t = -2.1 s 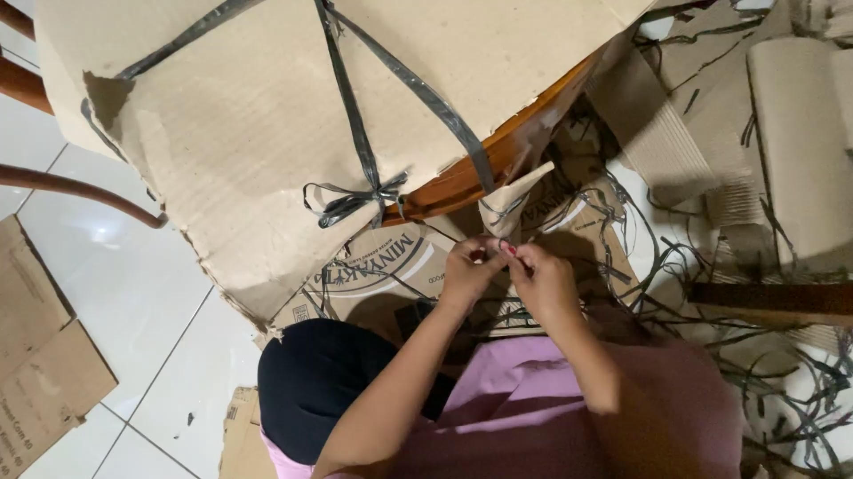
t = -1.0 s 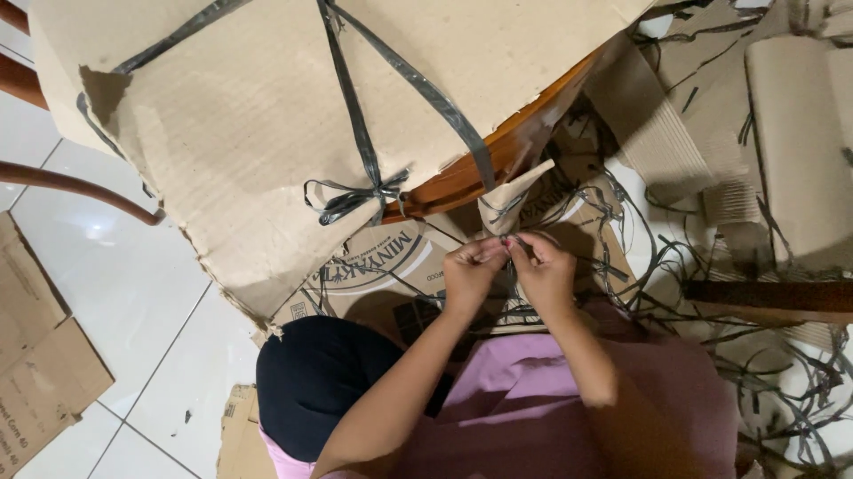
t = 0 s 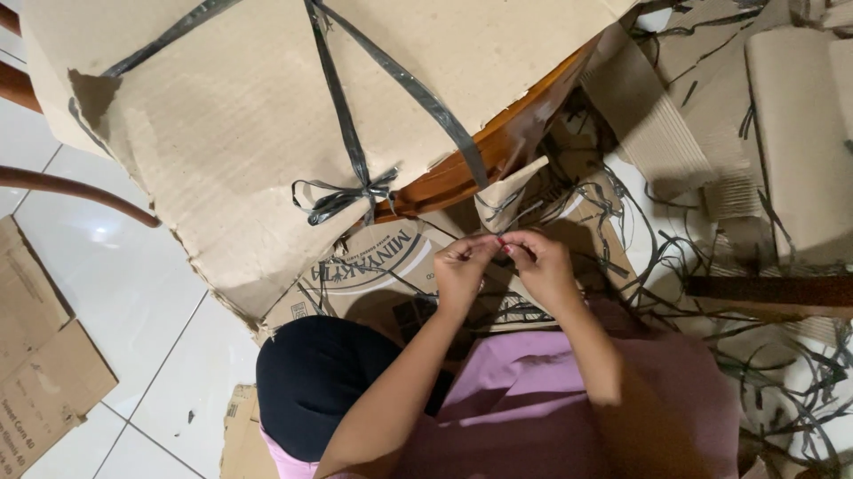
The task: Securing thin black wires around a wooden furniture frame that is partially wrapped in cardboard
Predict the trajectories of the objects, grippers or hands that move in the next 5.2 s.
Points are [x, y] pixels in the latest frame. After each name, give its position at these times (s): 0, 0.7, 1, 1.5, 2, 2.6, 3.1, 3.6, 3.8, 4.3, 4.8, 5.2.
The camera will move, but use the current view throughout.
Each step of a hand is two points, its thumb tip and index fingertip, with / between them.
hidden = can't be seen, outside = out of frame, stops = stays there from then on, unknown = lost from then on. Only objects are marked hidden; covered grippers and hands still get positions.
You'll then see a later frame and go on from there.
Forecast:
thin black plastic string: [501, 242] [502, 234] [507, 270] [506, 272] [497, 258] [516, 271] [518, 267] [517, 267] [516, 268] stops
left hand: [498, 236]/[492, 233] [474, 235]/[475, 234] [470, 272]/[461, 259] [480, 285]/[480, 280] [467, 248]/[469, 244] [509, 264]/[510, 254] [519, 274]/[514, 254] [518, 277]/[514, 262] [514, 278]/[517, 262] [512, 270]/[516, 263] stops
right hand: [507, 246]/[500, 239] [532, 232]/[545, 223] [538, 276]/[536, 268] [527, 289]/[523, 278] [521, 273]/[520, 271] [521, 280]/[521, 275] [521, 275]/[523, 265] [522, 274]/[518, 266] [522, 271]/[516, 266] [528, 272]/[521, 268] [515, 279]/[517, 258] [527, 274]/[527, 264]

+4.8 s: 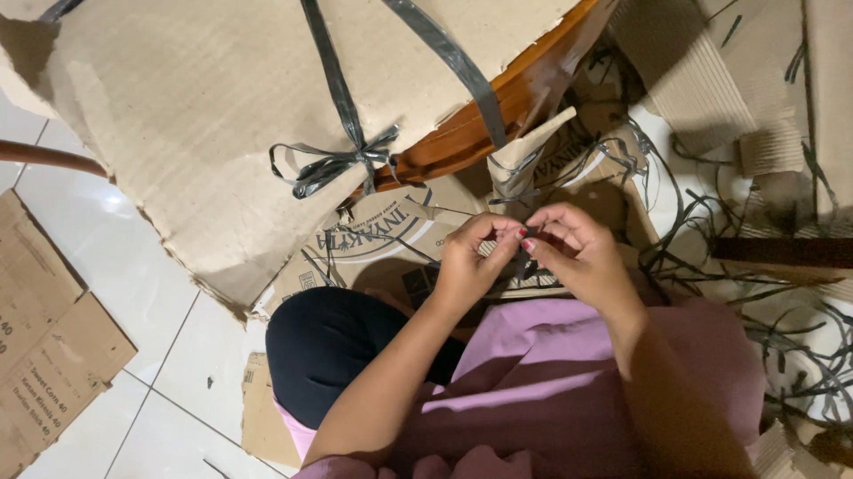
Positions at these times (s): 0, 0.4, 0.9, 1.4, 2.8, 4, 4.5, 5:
thin black plastic string: [525, 234] [527, 237] [527, 237] [520, 230] [597, 216] [527, 245] stops
left hand: [523, 231]/[523, 229] [524, 230]/[526, 227] [527, 233]/[524, 228] [459, 197]/[469, 200] [493, 265]/[489, 257] [520, 233]/[514, 213] [524, 232]/[521, 206] [523, 235]/[523, 207]
right hand: [528, 243]/[530, 220] [540, 237]/[541, 226] [537, 239]/[536, 230] [562, 233]/[557, 226] [657, 169]/[658, 181] [534, 240]/[534, 227] [535, 233]/[531, 219] [537, 231]/[532, 218]

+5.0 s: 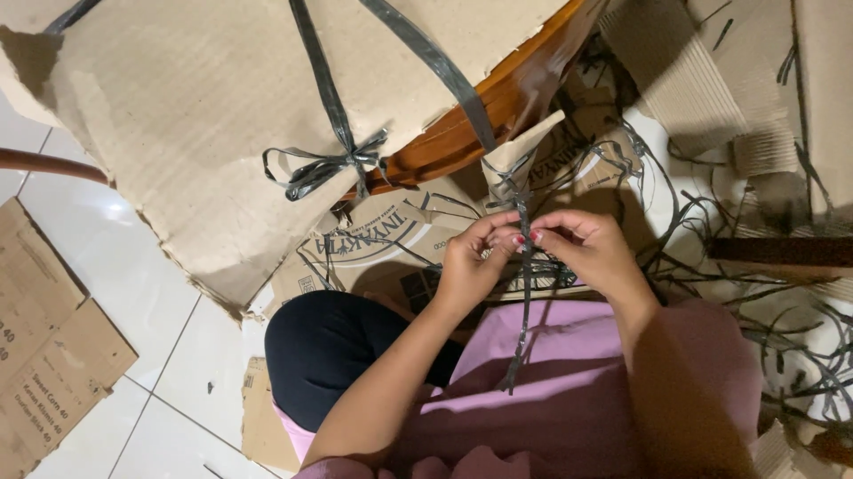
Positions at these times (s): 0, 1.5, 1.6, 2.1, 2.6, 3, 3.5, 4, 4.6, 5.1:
thin black plastic string: [525, 245] [523, 242] [523, 242] [520, 240] [519, 239] [534, 228] [539, 225] [523, 242] stops
left hand: [519, 238]/[519, 211] [523, 242]/[530, 222] [522, 245]/[528, 220] [515, 243]/[531, 223] [514, 237]/[525, 226] [523, 247]/[537, 226] [528, 249]/[540, 227] [524, 250]/[529, 244] stops
right hand: [533, 234]/[528, 221] [526, 237]/[528, 235] [530, 235]/[531, 234] [534, 229]/[534, 236] [524, 234]/[529, 229] [544, 219]/[550, 204] [555, 217]/[552, 209] [530, 236]/[531, 234] [528, 246]/[535, 230] [540, 236]/[532, 234]

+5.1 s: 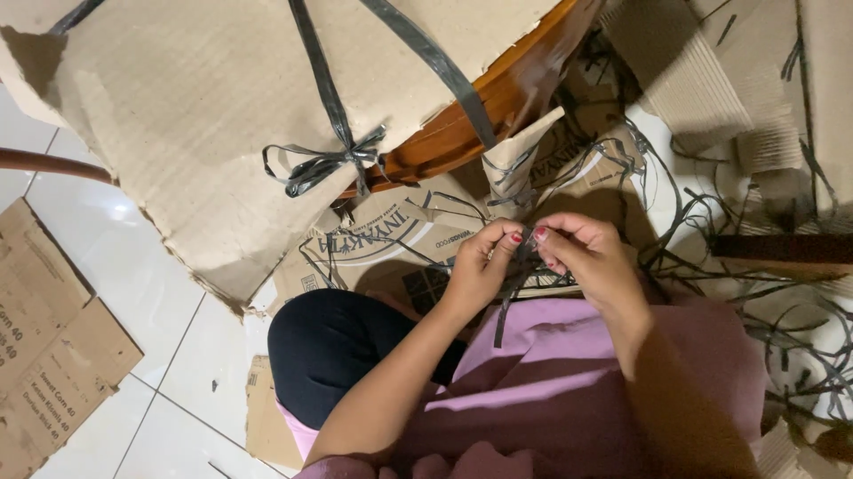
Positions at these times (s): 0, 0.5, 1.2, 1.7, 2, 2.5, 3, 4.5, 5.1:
thin black plastic string: [526, 242] [526, 245] [520, 242] [532, 228] [527, 227] [542, 227] [569, 186] [517, 218] [530, 232]
left hand: [518, 231]/[529, 240] [523, 231]/[529, 235] [506, 227]/[509, 225] [475, 208]/[485, 211] [462, 202]/[467, 205] [538, 260]/[536, 249] [468, 274]/[461, 273] [485, 244]/[494, 245] [522, 250]/[527, 254]
right hand: [540, 233]/[532, 231] [533, 241]/[529, 223] [533, 235]/[533, 228] [582, 197]/[580, 199] [567, 222]/[571, 199] [557, 230]/[557, 230] [620, 181]/[605, 193] [526, 210]/[536, 217] [533, 234]/[538, 231]

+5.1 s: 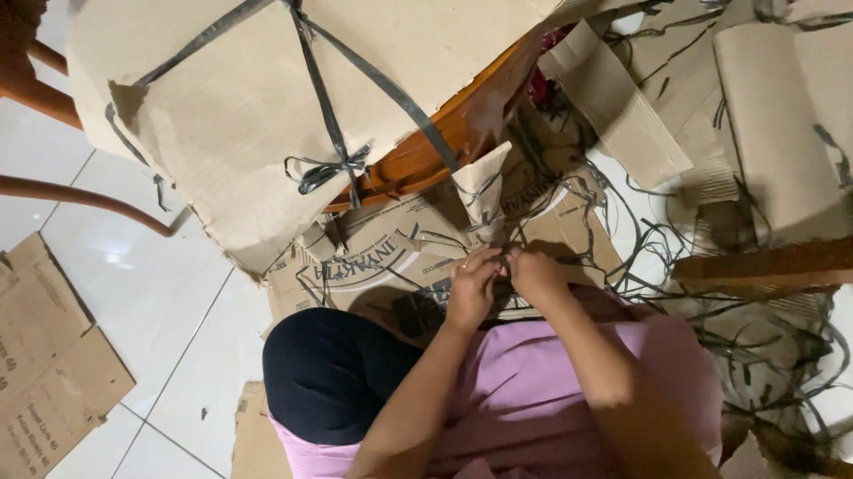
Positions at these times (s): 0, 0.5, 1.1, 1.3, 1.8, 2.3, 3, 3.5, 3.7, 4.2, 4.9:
thin black plastic string: [504, 255] [507, 261] [517, 258] [513, 259] [506, 253] [498, 244] [498, 252] [487, 243] [482, 240] [496, 256] [495, 254]
left hand: [496, 270]/[501, 274] [497, 261]/[492, 262] [500, 262]/[496, 259] [495, 264]/[498, 275] [501, 254]/[512, 249] [499, 254]/[508, 257] [484, 261]/[484, 256] [486, 256]/[483, 254] [479, 243]/[470, 233] [494, 255]/[498, 256] [464, 253]/[467, 249]
right hand: [508, 258]/[513, 257] [517, 272]/[516, 278] [524, 265]/[524, 276] [527, 263]/[525, 276] [521, 279]/[516, 288] [504, 250]/[502, 233] [517, 252]/[510, 246] [506, 250]/[496, 250] [503, 251]/[494, 251] [505, 259]/[499, 259] [513, 245]/[508, 242]

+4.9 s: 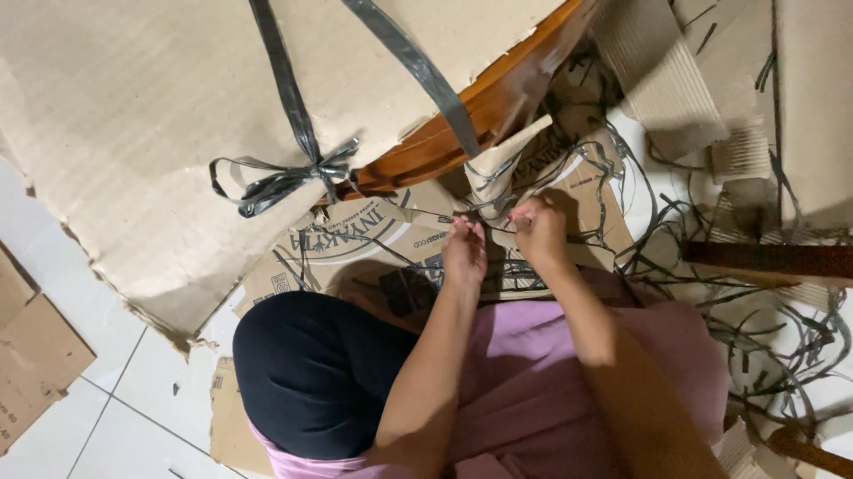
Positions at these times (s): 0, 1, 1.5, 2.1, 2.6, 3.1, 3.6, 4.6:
left hand: [459, 220]/[462, 215] [495, 225]/[488, 223] [496, 224]/[490, 221] [490, 221]/[488, 220] [494, 225]/[487, 223] [497, 228]/[491, 222] [497, 230]/[490, 224] [494, 225]/[491, 231]
right hand: [515, 215]/[509, 212] [510, 227]/[511, 219] [513, 233]/[506, 225] [499, 235]/[497, 227] [498, 221]/[497, 212] stops

